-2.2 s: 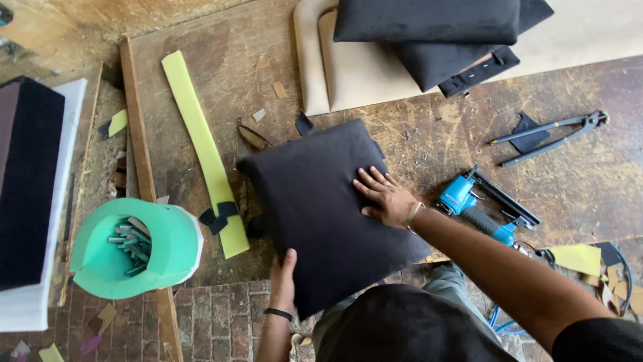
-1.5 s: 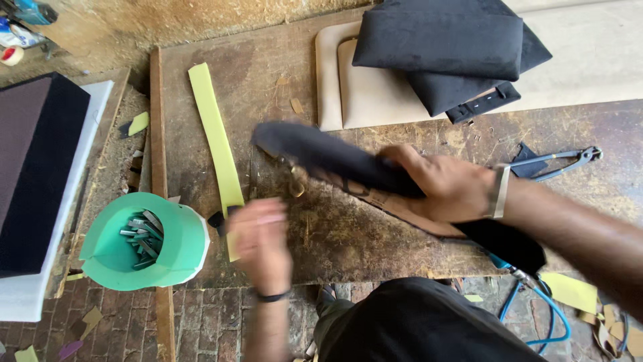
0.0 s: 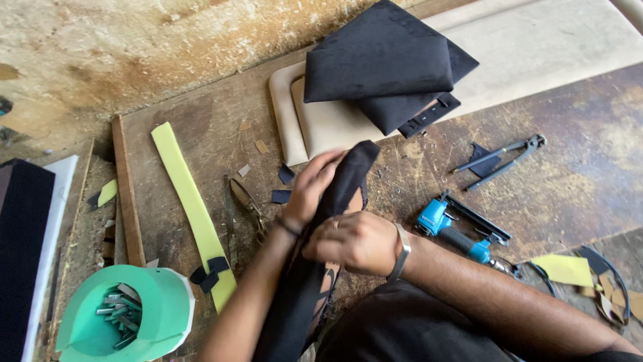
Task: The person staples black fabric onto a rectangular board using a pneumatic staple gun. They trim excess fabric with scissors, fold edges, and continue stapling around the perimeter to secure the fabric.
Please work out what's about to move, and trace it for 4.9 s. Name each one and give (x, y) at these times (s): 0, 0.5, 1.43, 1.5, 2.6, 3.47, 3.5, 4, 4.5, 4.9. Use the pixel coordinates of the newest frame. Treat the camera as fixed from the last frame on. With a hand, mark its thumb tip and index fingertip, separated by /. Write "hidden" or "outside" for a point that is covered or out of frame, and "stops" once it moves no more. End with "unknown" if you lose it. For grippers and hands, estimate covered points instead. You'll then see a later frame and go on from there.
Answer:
board covered in black fabric: (321, 256) (340, 252) (346, 245) (341, 245) (313, 257) (314, 251) (315, 249) (334, 193) (337, 179) (332, 174)
blue pneumatic staple gun: (457, 228) (457, 228) (457, 228) (457, 228) (426, 193) (407, 189) (409, 194) (430, 225) stops
left hand: (328, 167)/(340, 156) (371, 159)/(384, 160) (388, 162)/(393, 137) (387, 157)/(389, 122) (340, 159)/(329, 150) (339, 162)/(337, 140) (340, 158)/(339, 136) (296, 198)/(310, 169) (296, 280)/(290, 235) (293, 254)/(283, 229)
right hand: (328, 258)/(308, 252) (391, 175)/(389, 187) (391, 175)/(385, 187) (387, 173)/(382, 184) (421, 216)/(421, 188) (403, 213)/(411, 202) (406, 218)/(416, 209) (394, 234)/(387, 207) (307, 255)/(283, 249) (295, 239)/(287, 242)

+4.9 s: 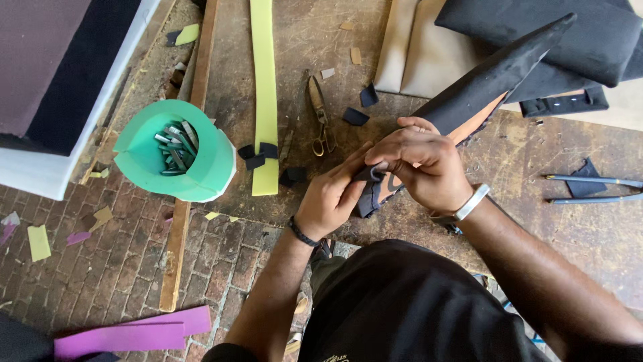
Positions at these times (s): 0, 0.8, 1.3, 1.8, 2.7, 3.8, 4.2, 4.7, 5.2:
board covered in black fabric: (462, 114) (427, 111) (423, 119) (435, 117) (440, 111) (439, 151) (414, 147) stops
blue pneumatic staple gun: (486, 224) (486, 224) (480, 228) (453, 212) (393, 205) (518, 180) (498, 163) (558, 114) (532, 125)
left hand: (366, 178)/(368, 150) (329, 161)/(331, 122) (351, 168)/(345, 130) (356, 167)/(351, 127) (356, 175)/(357, 128) (442, 120)/(450, 105) (491, 90)/(505, 57) (472, 102)/(509, 45) (468, 108)/(514, 36)
right hand: (382, 163)/(375, 161) (352, 166)/(343, 176) (434, 232)/(458, 211) (438, 210)/(442, 199) (382, 228)/(387, 213) (499, 186)/(510, 168) (476, 174)/(484, 156) (539, 122)/(542, 117) (513, 138)/(526, 118)

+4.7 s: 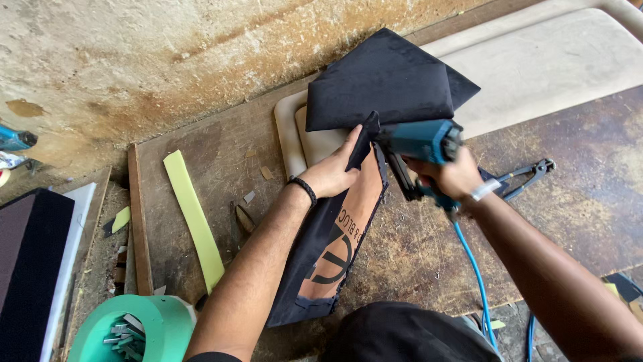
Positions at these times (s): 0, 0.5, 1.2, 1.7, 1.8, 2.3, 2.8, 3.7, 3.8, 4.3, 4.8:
board covered in black fabric: (332, 226) (342, 221) (345, 229) (334, 246) (340, 247) (344, 255) (313, 291) (325, 254) (355, 248) (368, 246) (367, 241)
blue pneumatic staple gun: (420, 153) (405, 171) (385, 239) (402, 198) (396, 198) (382, 229) (388, 242) (435, 256) (435, 254) (397, 250) (397, 247)
left hand: (356, 172)/(356, 123) (354, 179)/(353, 118) (329, 202)/(333, 168) (337, 216)/(335, 161) (336, 215)/(334, 161) (347, 244)/(333, 161) (320, 264)/(317, 207) (300, 245)/(307, 214) (317, 254)/(321, 237) (333, 239)/(330, 240) (333, 240)/(333, 242)
right hand: (411, 164)/(414, 157) (399, 186)/(401, 165) (381, 254)/(392, 249) (396, 211)/(399, 188) (387, 208)/(389, 183) (378, 239)/(376, 223) (385, 254)/(384, 222) (429, 265)/(429, 252) (429, 263)/(430, 254) (393, 264)/(413, 259) (395, 259)/(417, 255)

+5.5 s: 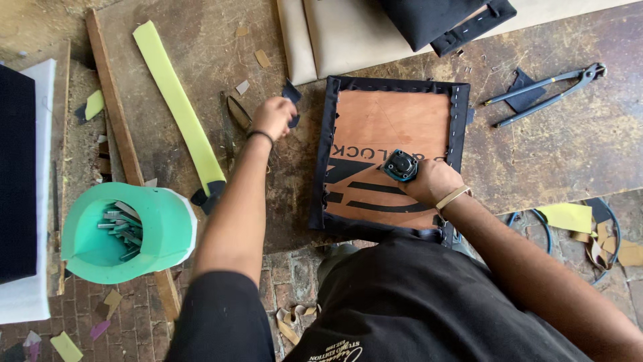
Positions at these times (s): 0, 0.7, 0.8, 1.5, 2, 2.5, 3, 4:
blue pneumatic staple gun: (402, 169) (437, 152) (437, 151) (479, 159) (470, 146) (476, 156) (465, 159) (465, 156)
left hand: (289, 115)/(290, 114) (399, 184)/(385, 125) (398, 177)/(388, 122) (402, 233)/(418, 185) (402, 185)/(416, 159) (417, 196)/(424, 169) (470, 118)/(463, 111) (382, 176)/(397, 175)
right hand: (397, 182)/(420, 178) (446, 149)/(418, 132) (446, 150)/(420, 133) (519, 145)/(503, 149) (503, 136)/(483, 127) (508, 144)/(484, 139) (493, 150)/(466, 142) (498, 146)/(472, 136)

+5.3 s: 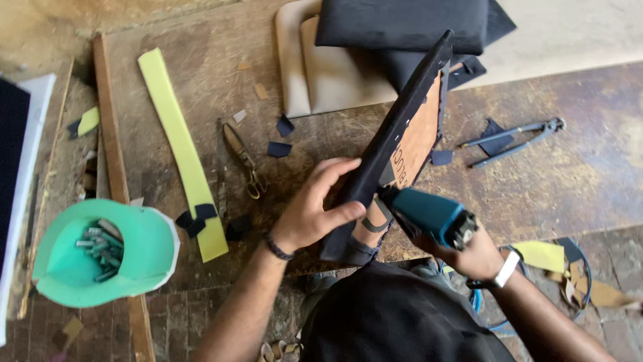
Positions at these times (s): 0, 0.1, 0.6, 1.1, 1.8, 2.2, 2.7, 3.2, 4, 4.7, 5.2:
board covered in black fabric: (394, 156) (392, 159) (389, 154) (382, 148) (389, 149) (382, 149) (389, 156) (350, 175) (354, 187) (354, 179) (370, 179)
blue pneumatic staple gun: (427, 218) (431, 229) (408, 217) (432, 166) (406, 210) (389, 227) (405, 232) (470, 202) (476, 200) (479, 208) (472, 244)
left hand: (360, 209)/(353, 164) (347, 188)/(363, 145) (365, 187)/(363, 131) (358, 187)/(353, 125) (331, 169)/(356, 140) (317, 154)/(353, 140) (314, 153)/(358, 141) (297, 200)/(288, 180) (297, 212)/(297, 215) (301, 218)/(304, 221) (365, 214)/(363, 213)
right hand: (421, 245)/(421, 216) (422, 258)/(418, 232) (408, 244)/(407, 219) (425, 192)/(421, 167) (403, 235)/(400, 209) (401, 256)/(417, 251) (406, 262)/(407, 249) (467, 221)/(476, 189) (460, 220)/(466, 191) (470, 227)/(482, 209) (466, 264)/(475, 267)

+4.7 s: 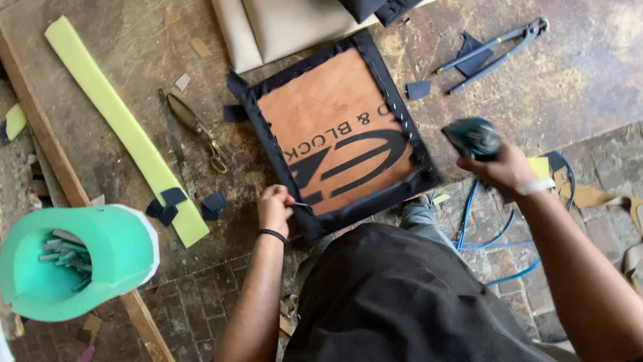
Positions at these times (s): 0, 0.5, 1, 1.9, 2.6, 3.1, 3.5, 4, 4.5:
board covered in black fabric: (334, 133) (352, 131) (358, 123) (358, 123) (358, 123) (358, 123) (366, 121) (346, 134) (338, 135)
blue pneumatic staple gun: (474, 143) (467, 182) (463, 178) (417, 202) (400, 202) (546, 125) (585, 97) (595, 97) (595, 97)
left hand: (284, 186)/(288, 188) (352, 170)/(349, 169) (345, 165)/(344, 170) (343, 149)/(345, 155) (269, 71)/(265, 64) (428, 132)/(422, 126) (469, 154)/(472, 131) (413, 182)/(403, 196) (313, 194)/(279, 194)
right hand: (465, 166)/(476, 143) (462, 203)/(472, 204) (459, 197)/(471, 195) (416, 225)/(428, 222) (410, 224)/(422, 220) (541, 150)/(554, 121) (553, 127)/(556, 92) (490, 142)/(485, 134) (414, 106)/(413, 62)

